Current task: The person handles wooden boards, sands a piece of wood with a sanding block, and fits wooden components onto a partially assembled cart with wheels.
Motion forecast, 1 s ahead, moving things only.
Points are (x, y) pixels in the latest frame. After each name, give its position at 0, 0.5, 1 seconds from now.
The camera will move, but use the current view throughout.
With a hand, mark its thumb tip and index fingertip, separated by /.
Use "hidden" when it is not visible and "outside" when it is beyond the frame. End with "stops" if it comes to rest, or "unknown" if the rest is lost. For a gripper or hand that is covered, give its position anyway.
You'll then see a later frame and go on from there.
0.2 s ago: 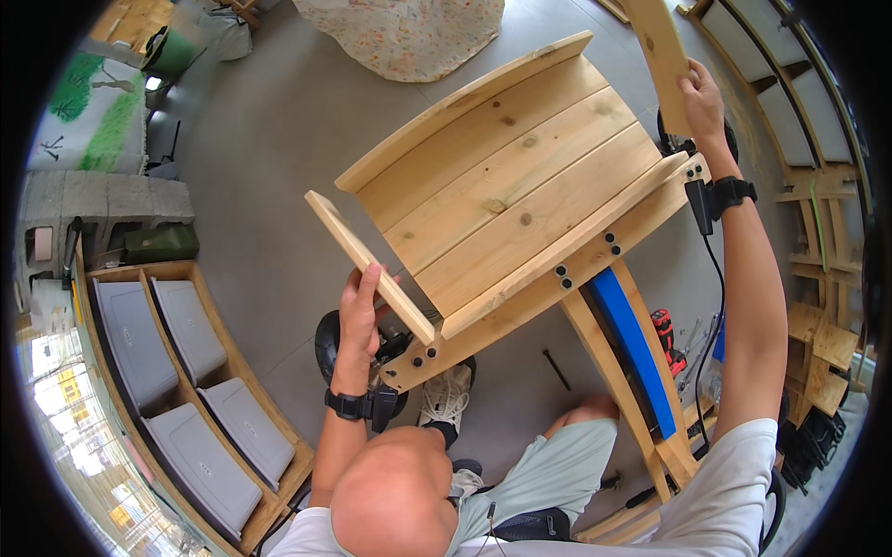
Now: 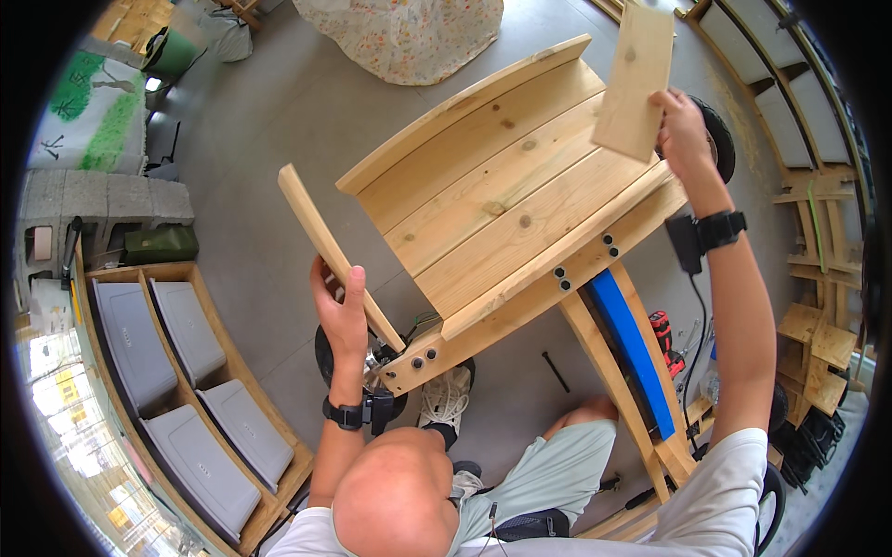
short pine board: (336, 259) (451, 224) (456, 203)
short pine board: (636, 79) (585, 144) (591, 162)
left hand: (360, 268)/(340, 253) (458, 264)/(440, 207) (457, 235)/(438, 189)
right hand: (652, 93)/(649, 89) (589, 151)/(589, 149) (733, 351)/(741, 311)

